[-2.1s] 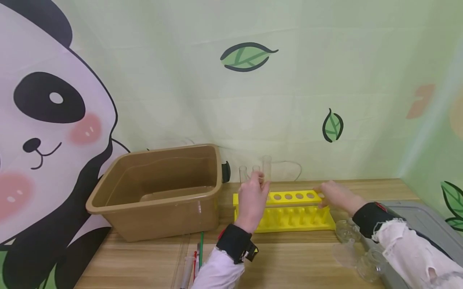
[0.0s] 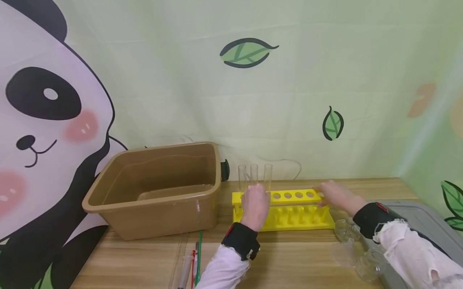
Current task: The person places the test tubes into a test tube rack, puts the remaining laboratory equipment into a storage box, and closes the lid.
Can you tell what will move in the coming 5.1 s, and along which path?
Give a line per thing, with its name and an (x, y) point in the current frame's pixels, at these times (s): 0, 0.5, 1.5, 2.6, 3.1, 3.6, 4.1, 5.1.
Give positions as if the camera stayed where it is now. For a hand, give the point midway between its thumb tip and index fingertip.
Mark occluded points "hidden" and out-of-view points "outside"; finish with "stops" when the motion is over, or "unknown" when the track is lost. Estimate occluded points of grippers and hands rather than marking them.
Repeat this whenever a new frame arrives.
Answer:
left hand: (260, 191) (259, 197) (247, 215) (198, 231) (181, 237) (178, 245) (182, 247) (183, 241)

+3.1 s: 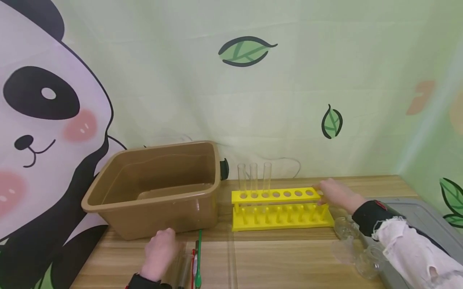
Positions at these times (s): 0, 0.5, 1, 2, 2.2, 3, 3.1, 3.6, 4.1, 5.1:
clear glass test tube: (178, 258) (178, 258) (178, 257) (182, 250) (184, 244) (207, 221) (214, 214) (239, 200) (255, 191) (274, 184)
left hand: (181, 236) (178, 244) (182, 246) (183, 240) (184, 237) (209, 211) (214, 206) (237, 193) (252, 183) (270, 177)

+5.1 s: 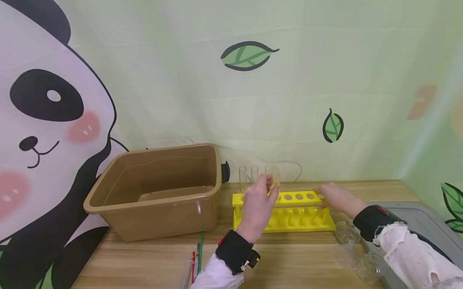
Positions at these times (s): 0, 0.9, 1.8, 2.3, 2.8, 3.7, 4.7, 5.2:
left hand: (271, 180) (276, 175) (274, 184) (272, 187) (270, 189) (246, 216) (231, 240) (230, 244)

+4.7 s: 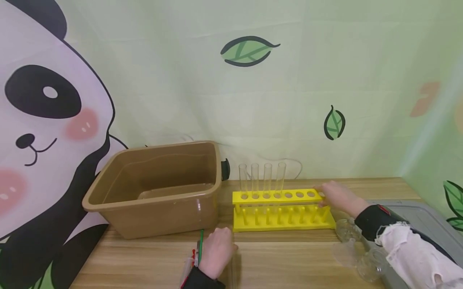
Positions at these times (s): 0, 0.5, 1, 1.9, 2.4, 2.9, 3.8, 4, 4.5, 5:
clear glass test tube: (234, 262) (234, 262) (234, 261) (234, 246) (241, 233) (257, 218) (279, 194) (282, 188) (284, 180) (285, 180)
left hand: (231, 238) (230, 243) (228, 241) (230, 231) (238, 219) (250, 206) (273, 183) (276, 180) (280, 174) (282, 174)

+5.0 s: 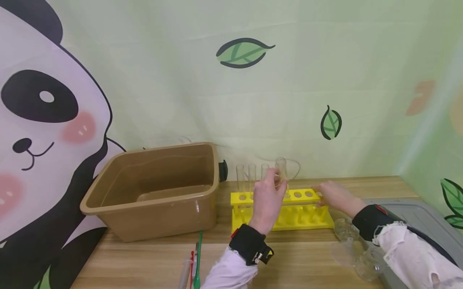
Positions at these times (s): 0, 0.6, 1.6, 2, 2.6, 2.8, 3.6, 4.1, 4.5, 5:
clear glass test tube: (264, 177) (264, 177) (264, 177) (264, 177) (264, 177) (264, 177) (264, 177) (264, 177) (268, 184) (274, 182)
clear glass test tube: (273, 185) (273, 185) (273, 185) (273, 185) (273, 185) (273, 185) (273, 185) (273, 185) (279, 183) (284, 180)
clear glass test tube: (282, 181) (289, 178) (290, 184) (290, 185) (289, 187) (289, 187) (289, 187) (289, 187) (293, 183) (298, 180)
yellow test tube rack: (281, 210) (281, 210) (281, 210) (281, 210) (281, 210) (281, 210) (281, 210) (282, 210) (287, 206) (292, 201)
left hand: (279, 175) (283, 174) (283, 187) (281, 186) (269, 196) (257, 197) (242, 208) (243, 209) (247, 205) (252, 206)
right hand: (306, 195) (305, 195) (305, 195) (305, 195) (305, 195) (305, 194) (297, 193) (292, 199) (295, 198) (301, 192)

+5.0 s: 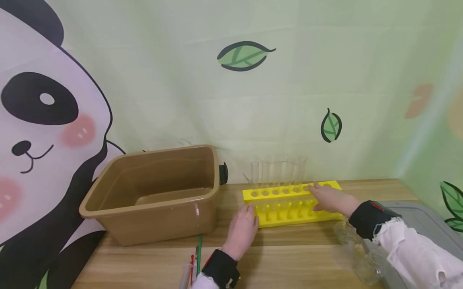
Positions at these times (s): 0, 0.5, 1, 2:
clear glass test tube: (276, 185) (284, 181) (287, 178) hidden
clear glass test tube: (287, 184) (294, 180) (296, 176) hidden
clear glass test tube: (298, 182) (305, 178) (307, 175) hidden
yellow test tube rack: (293, 204) (299, 200) (302, 197) hidden
left hand: (252, 208) (255, 194) (257, 193) unknown

